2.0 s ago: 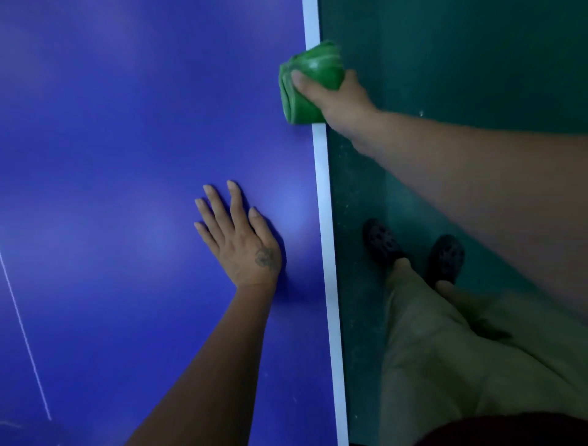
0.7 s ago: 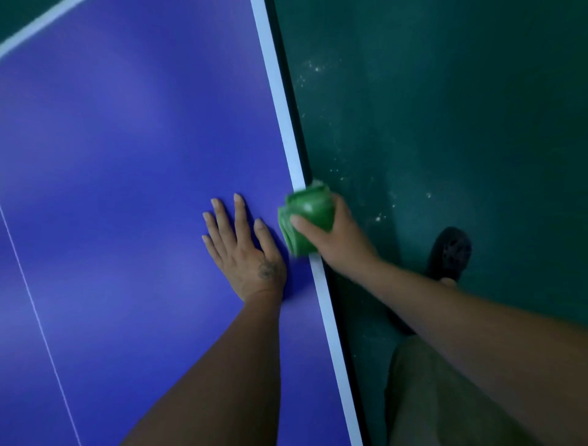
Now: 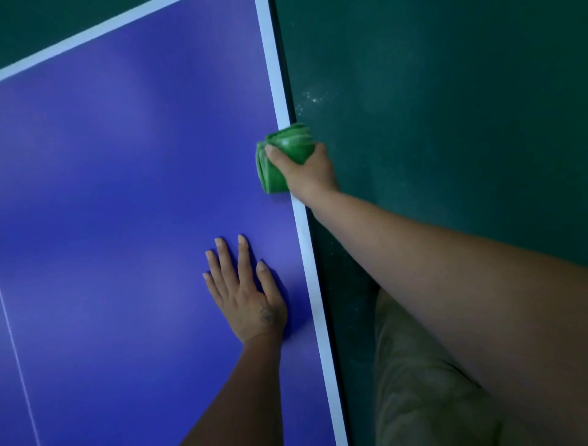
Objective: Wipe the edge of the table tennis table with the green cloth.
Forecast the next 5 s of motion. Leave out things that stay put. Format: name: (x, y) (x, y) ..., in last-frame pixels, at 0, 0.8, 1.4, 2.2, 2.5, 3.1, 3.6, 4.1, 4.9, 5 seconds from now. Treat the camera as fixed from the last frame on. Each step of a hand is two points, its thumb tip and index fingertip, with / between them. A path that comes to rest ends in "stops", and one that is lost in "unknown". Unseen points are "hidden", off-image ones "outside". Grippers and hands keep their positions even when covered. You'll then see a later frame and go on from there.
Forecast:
folded green cloth: (285, 156) (276, 100) (282, 93) outside outside outside (117, 37) outside (9, 84) outside
left hand: (255, 265)/(236, 240) (205, 109)/(173, 96) (177, 6)/(140, 9) (181, 17)/(143, 13) (179, 16)/(143, 13) (153, 47)/(123, 63) (158, 62)/(133, 72) (158, 55)/(134, 68) (25, 123)/(21, 157) (25, 123)/(20, 157)
right hand: (265, 148)/(301, 147) (256, 91)/(292, 90) (261, 82)/(295, 90) outside outside outside (98, 35)/(125, 34) outside outside/(26, 79) outside/(16, 80)

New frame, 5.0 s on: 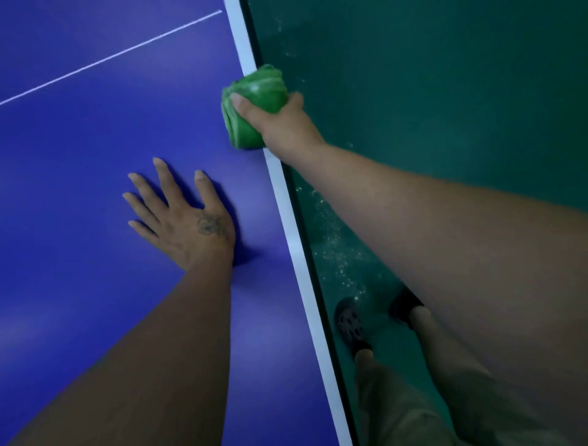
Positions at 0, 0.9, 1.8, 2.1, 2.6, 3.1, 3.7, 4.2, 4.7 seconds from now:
folded green cloth: (254, 104) (252, 90) (255, 93) (235, 21) outside outside outside outside outside
left hand: (197, 178)/(153, 166) (194, 180)/(154, 168) outside outside outside outside outside outside outside
right hand: (230, 97)/(282, 97) (224, 73)/(267, 74) (230, 97)/(270, 73) (205, 9)/(254, 16) outside outside outside outside outside

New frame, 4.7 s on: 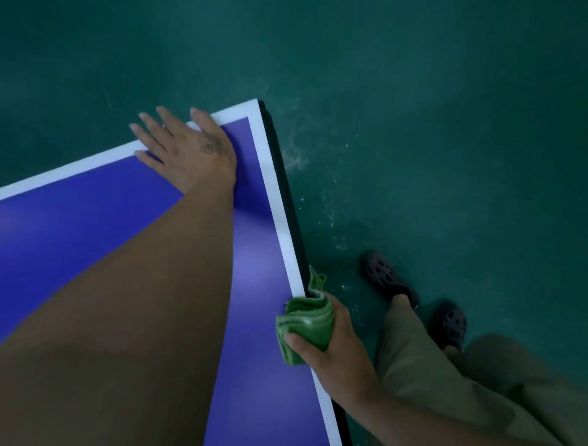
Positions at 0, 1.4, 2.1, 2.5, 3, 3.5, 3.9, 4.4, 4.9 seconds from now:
folded green cloth: (306, 325) (256, 135) (224, 105) (207, 113) (173, 141) (102, 161) (156, 135) (63, 178) (96, 151)
left hand: (185, 117)/(146, 112) (164, 149)/(124, 155) (157, 151)/(122, 161) (130, 194)/(102, 212) (99, 225)/(76, 249) (101, 227)/(78, 251) (99, 231)/(75, 251) (82, 231)/(65, 256) outside
right hand: (287, 337)/(312, 292) (236, 122)/(263, 117) (198, 96)/(225, 98) (184, 115)/(202, 110) (153, 149)/(172, 138) (85, 175)/(106, 155) (146, 152)/(151, 130) (42, 190)/(73, 166) (88, 159)/(95, 151)

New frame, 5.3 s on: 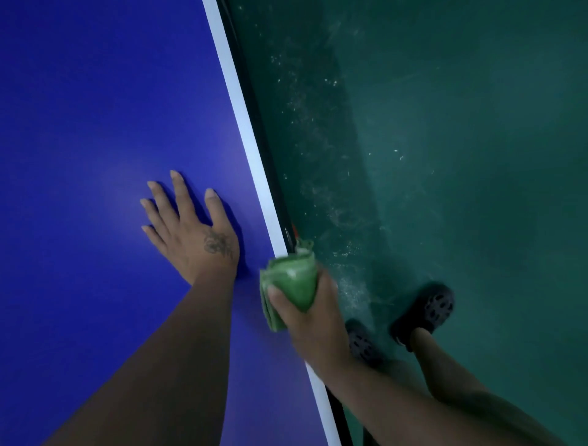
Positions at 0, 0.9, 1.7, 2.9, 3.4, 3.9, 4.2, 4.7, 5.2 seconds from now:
folded green cloth: (289, 287) (286, 278) (224, 51) outside outside outside outside outside outside
left hand: (205, 194)/(169, 178) (202, 196)/(167, 178) (188, 154)/(156, 134) outside outside outside outside outside outside
right hand: (267, 291)/(294, 257) (265, 284)/(292, 254) (200, 49)/(233, 39) outside outside outside outside outside outside

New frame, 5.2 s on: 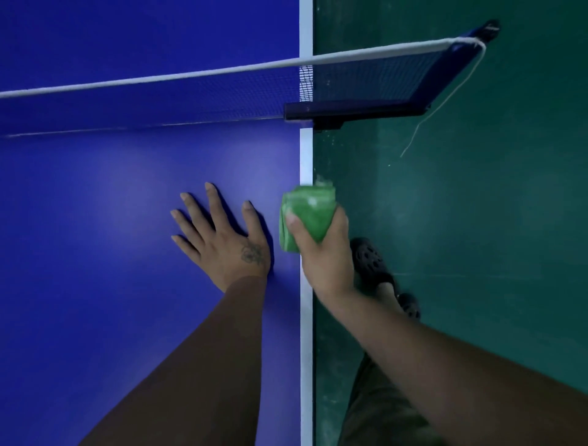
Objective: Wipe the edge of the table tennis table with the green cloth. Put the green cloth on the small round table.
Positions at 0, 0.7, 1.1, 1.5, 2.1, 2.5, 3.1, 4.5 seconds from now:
folded green cloth: (309, 214) (319, 187) (405, 205) (577, 180) outside hidden hidden hidden
left hand: (241, 207)/(202, 191) (241, 207)/(202, 190) (244, 206)/(204, 192) (288, 215)/(263, 201) outside unknown
right hand: (289, 214)/(316, 203) (304, 185)/(321, 181) (396, 206)/(401, 192) (579, 153)/(563, 158) outside unknown

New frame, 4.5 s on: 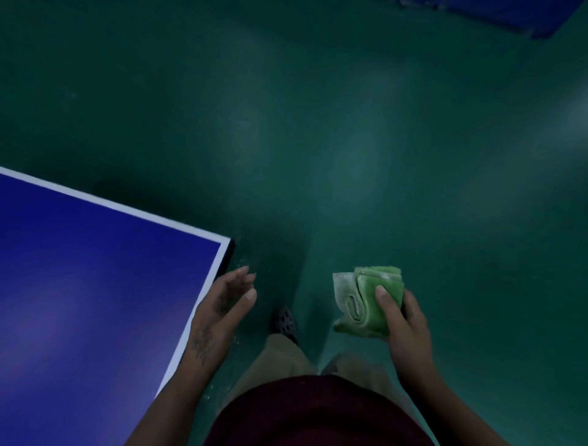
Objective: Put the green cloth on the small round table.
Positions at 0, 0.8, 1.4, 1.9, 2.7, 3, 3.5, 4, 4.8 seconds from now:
folded green cloth: (368, 301) (263, 84) (140, 36) outside outside outside outside outside outside
left hand: (256, 294)/(248, 271) (202, 118)/(187, 120) (82, 69)/(70, 74) outside outside outside outside outside outside
right hand: (377, 289)/(374, 291) (263, 75)/(263, 79) (137, 29)/(137, 31) outside outside outside outside outside outside

